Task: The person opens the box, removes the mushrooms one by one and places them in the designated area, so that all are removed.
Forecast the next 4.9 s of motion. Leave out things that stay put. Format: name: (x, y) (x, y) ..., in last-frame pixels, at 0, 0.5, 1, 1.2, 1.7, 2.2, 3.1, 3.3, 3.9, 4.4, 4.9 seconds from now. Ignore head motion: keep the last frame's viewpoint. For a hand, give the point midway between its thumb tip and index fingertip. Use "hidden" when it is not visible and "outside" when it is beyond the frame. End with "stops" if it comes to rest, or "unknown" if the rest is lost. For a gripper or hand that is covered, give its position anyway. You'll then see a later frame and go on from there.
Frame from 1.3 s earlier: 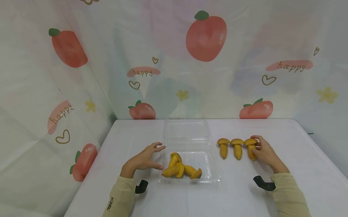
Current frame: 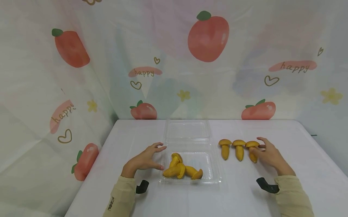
yellow mushroom with brown-patched cap: (194, 173) (194, 173) (194, 173) (194, 173) (194, 173) (194, 173) (194, 173) (194, 173) (193, 173) (193, 171) (197, 164)
right hand: (260, 143) (257, 136) (244, 135) (239, 137) (230, 140) (220, 144) (203, 157) (201, 162) (198, 173) (201, 169) (203, 158)

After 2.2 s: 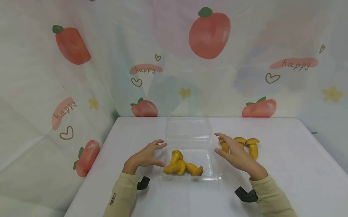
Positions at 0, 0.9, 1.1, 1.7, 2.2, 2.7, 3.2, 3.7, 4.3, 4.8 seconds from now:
yellow mushroom with brown-patched cap: (195, 169) (195, 169) (195, 169) (194, 170) (194, 168) (198, 161) (200, 154) (207, 145) (216, 146) (225, 144)
right hand: (221, 141) (204, 154) (201, 159) (199, 170) (201, 166) (203, 155) (205, 152) (213, 139) (222, 141) (230, 138)

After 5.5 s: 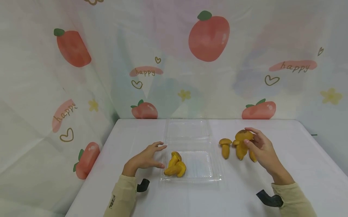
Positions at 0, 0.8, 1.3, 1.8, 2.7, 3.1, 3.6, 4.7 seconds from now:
yellow mushroom with brown-patched cap: (244, 139) (252, 139) (260, 139) (268, 144) (267, 151) stops
right hand: (249, 134) (257, 133) (265, 133) (272, 136) (276, 146) (274, 146) (276, 144) (259, 138)

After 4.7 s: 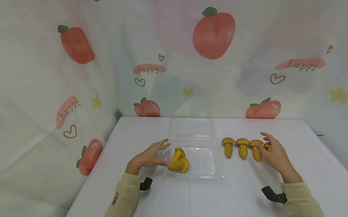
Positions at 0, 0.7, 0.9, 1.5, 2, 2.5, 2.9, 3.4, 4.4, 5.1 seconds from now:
yellow mushroom: (179, 165) (179, 165) (179, 165) (179, 165) (179, 165) (179, 165) (179, 163) (188, 163) (199, 153) (213, 151)
right hand: (263, 138) (239, 143) (232, 145) (217, 149) (199, 156) (187, 162) (185, 165) (192, 163) (205, 150) (219, 149)

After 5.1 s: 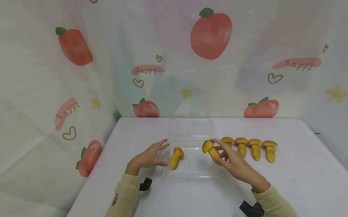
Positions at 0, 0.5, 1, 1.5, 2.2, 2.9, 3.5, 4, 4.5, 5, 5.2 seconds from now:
yellow mushroom: (212, 150) (223, 144) (237, 140) (251, 136) (264, 137) (274, 138) (282, 141) (289, 147) (288, 149) stops
right hand: (217, 148) (229, 143) (243, 139) (258, 135) (269, 135) (282, 135) (291, 139) (298, 144) (298, 147) stops

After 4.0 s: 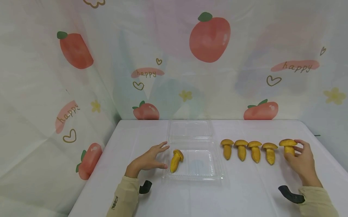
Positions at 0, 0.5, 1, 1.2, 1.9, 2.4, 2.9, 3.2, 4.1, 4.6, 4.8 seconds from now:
right hand: (298, 146) (298, 149) (297, 150) (296, 149) (293, 148) (297, 145) (295, 140) (288, 137) (255, 140) (234, 143) (224, 145)

